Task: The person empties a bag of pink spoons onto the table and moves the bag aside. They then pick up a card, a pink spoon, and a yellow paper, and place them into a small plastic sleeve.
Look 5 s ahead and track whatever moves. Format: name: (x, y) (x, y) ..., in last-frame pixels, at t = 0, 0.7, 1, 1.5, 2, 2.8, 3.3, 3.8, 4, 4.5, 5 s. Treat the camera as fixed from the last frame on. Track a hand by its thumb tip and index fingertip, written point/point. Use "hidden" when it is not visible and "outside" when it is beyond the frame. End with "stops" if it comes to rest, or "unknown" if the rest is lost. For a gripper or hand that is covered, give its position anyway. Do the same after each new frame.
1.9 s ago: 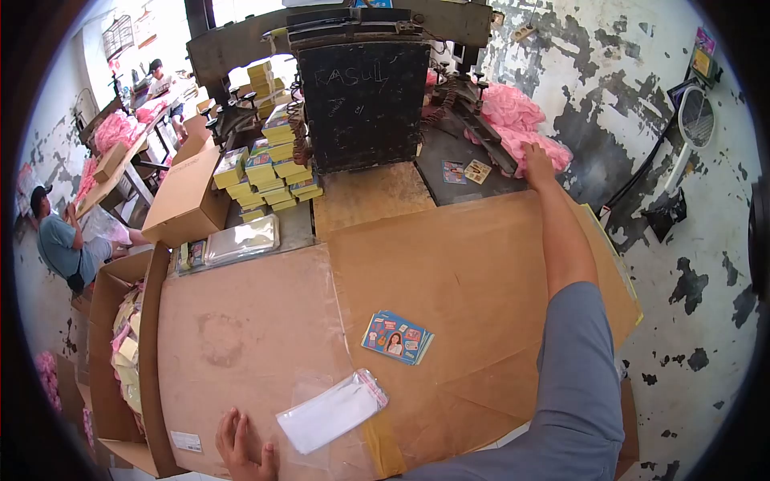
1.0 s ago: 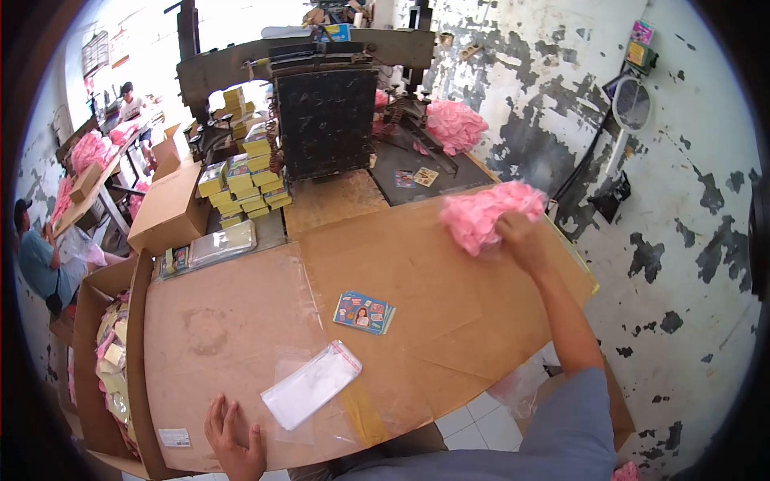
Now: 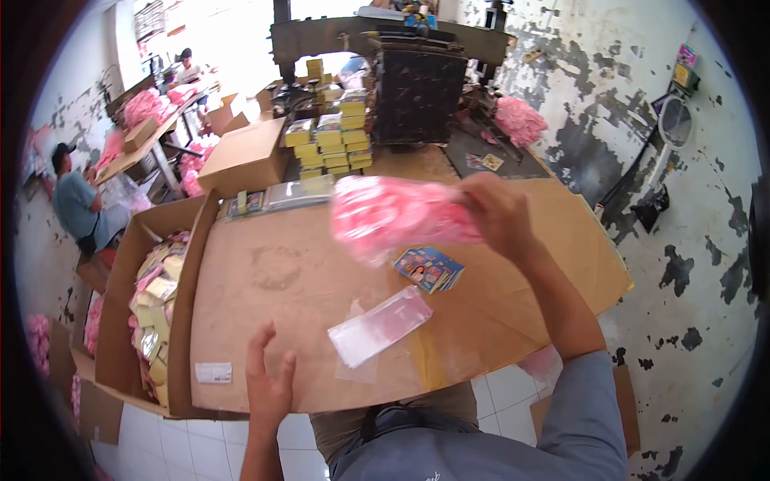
clear bag of pink spoons: (403, 216) (292, 279) (282, 279) (275, 273) (271, 275) (270, 275) (274, 277) stops
left hand: (296, 361)/(274, 329) (318, 274)/(304, 238) (358, 270)/(350, 260) (339, 272)/(337, 252) (334, 267)/(336, 258) (338, 276)/(334, 267) (341, 278)/(336, 275) (342, 277)/(337, 275) (341, 274)/(337, 271) (340, 273)/(339, 269) (340, 267)/(342, 259)
right hand: (462, 199)/(461, 192) (373, 252)/(362, 231) (361, 268)/(352, 240) (355, 269)/(351, 254) (357, 272)/(353, 256) (356, 271)/(351, 260) (367, 260)/(360, 247) (361, 273)/(355, 263) (357, 264)/(357, 255) (364, 272)/(355, 259) (364, 253)/(360, 251)

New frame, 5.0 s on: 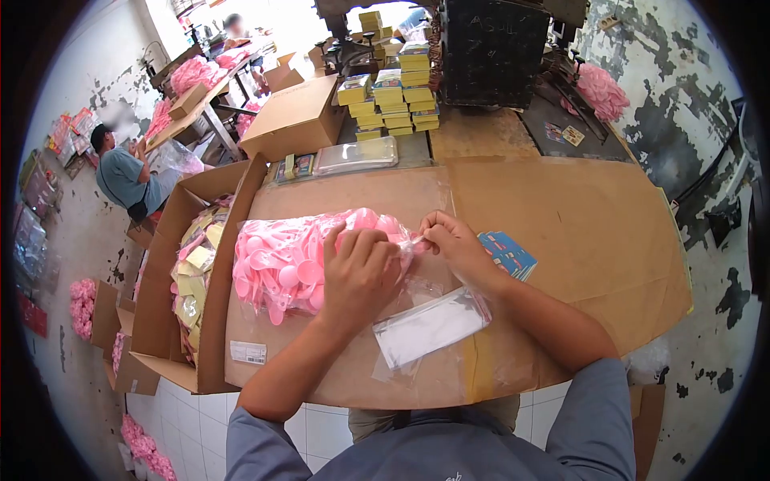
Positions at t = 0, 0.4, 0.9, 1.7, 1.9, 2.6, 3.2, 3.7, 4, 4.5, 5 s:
pink plastic spoon: hidden hidden hidden hidden hidden hidden (424, 230) (437, 212) (472, 157) (472, 157) hidden
pink plastic spoon: hidden hidden hidden hidden hidden hidden hidden hidden hidden (437, 193) (464, 163)
left hand: (392, 257)/(394, 248) (323, 225)/(322, 213) (325, 186)/(316, 198) (235, 241)/(234, 250) (201, 247)/(213, 255) (222, 247)/(228, 249) (210, 249)/(219, 249) stops
right hand: (423, 238)/(419, 234) (426, 231)/(422, 219) (411, 273)/(405, 253) (416, 257)/(403, 207) (415, 265)/(397, 220) (451, 165)/(448, 144) (427, 224)/(420, 216) (452, 222)/(444, 210) (497, 160)/(489, 143) (441, 207)/(433, 201) (462, 187)/(452, 179)

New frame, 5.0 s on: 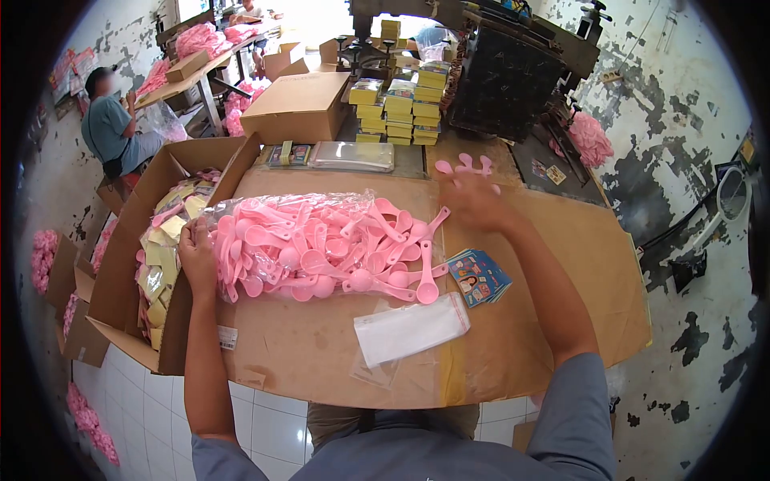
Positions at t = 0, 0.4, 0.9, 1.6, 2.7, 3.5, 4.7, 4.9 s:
pink plastic spoon: (389, 214) (389, 214) (389, 214) (393, 211) (408, 183) (453, 188) hidden hidden
right hand: (455, 204)/(446, 195) (473, 182)/(471, 174) unknown

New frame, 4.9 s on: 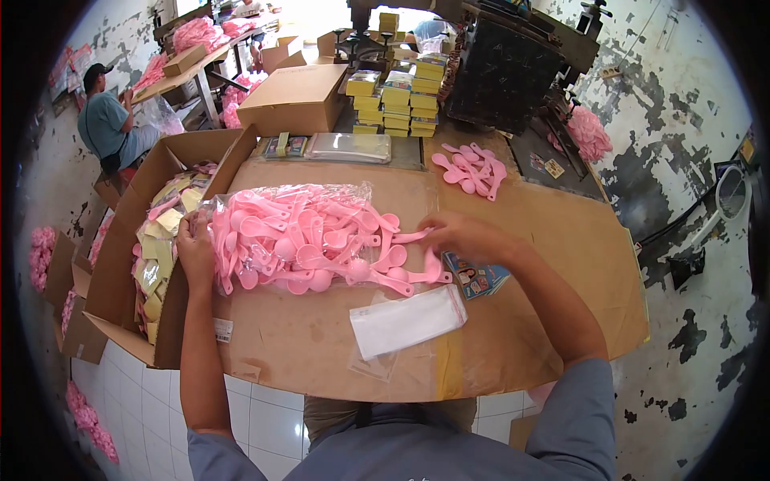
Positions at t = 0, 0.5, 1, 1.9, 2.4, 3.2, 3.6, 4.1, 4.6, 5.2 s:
pink plastic spoon: hidden (383, 235) (383, 235) (391, 240) (393, 238) (464, 191) hidden hidden hidden hidden
pink plastic spoon: hidden hidden hidden (383, 207) (383, 207) (367, 218) (429, 183) hidden hidden hidden
pink plastic spoon: hidden hidden hidden hidden hidden hidden (372, 230) (380, 236) (455, 220) hidden
left hand: (200, 213)/(203, 214) (200, 213)/(203, 215) (201, 212)/(204, 216) (197, 214)/(201, 214) (193, 212)/(199, 211) (187, 213)/(196, 214) stops
right hand: (440, 250)/(427, 250) (425, 274)/(392, 247) (422, 268)/(412, 253) (388, 218)/(390, 203) (395, 213)/(392, 214) (375, 221)/(372, 214) (450, 185)/(443, 176) (383, 247)/(376, 232) (479, 215)/(475, 201) (418, 237)/(413, 222)

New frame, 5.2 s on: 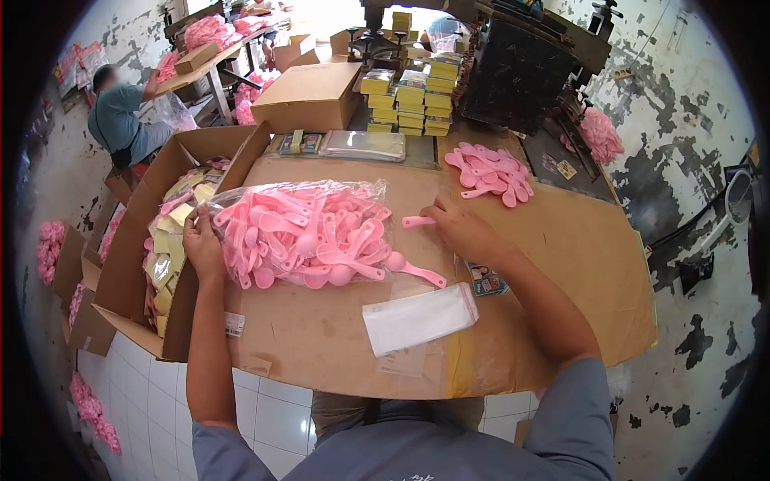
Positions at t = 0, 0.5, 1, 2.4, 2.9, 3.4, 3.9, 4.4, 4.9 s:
pink plastic spoon: hidden hidden hidden (443, 255) (440, 169) stops
pink plastic spoon: hidden hidden (385, 222) (385, 222) (400, 220) (484, 207) stops
pair of pink plastic spoons: hidden hidden hidden hidden hidden (386, 201) (430, 173) hidden hidden
left hand: (200, 207)/(209, 209) (200, 209)/(214, 214) (231, 220)/(237, 206) (222, 204)/(227, 208) stops
right hand: (432, 235)/(427, 220) (436, 262)/(441, 250) (471, 173)/(476, 160) (456, 239)/(438, 230) (424, 220)/(418, 213) (390, 208)/(384, 182) (452, 176)/(452, 165) (399, 264)/(389, 236) (483, 181)/(479, 165)

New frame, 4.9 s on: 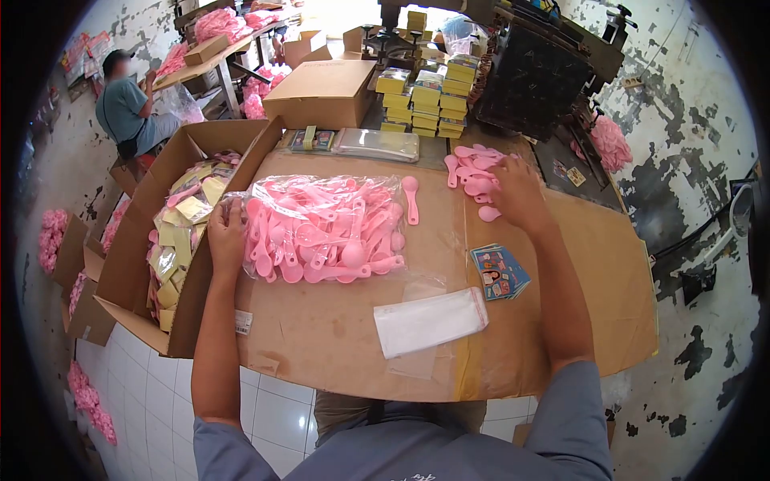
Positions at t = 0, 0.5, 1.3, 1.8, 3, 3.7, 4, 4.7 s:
pink plastic spoon: hidden hidden hidden (407, 237) (456, 251) hidden hidden hidden
pink plastic spoon: hidden hidden hidden hidden (401, 220) (406, 218) (451, 178) hidden
pink plastic spoon: hidden hidden hidden hidden hidden (401, 241) (401, 241) (443, 218)
left hand: (237, 200)/(241, 204) (235, 200)/(240, 202) (255, 204)/(254, 191) stops
right hand: (498, 186)/(494, 170) (420, 209)/(411, 193) (481, 182)/(480, 160) (430, 237)/(413, 223) (471, 219)/(472, 199) (416, 218)/(411, 206) (484, 180)/(480, 169) (461, 220)/(454, 205)

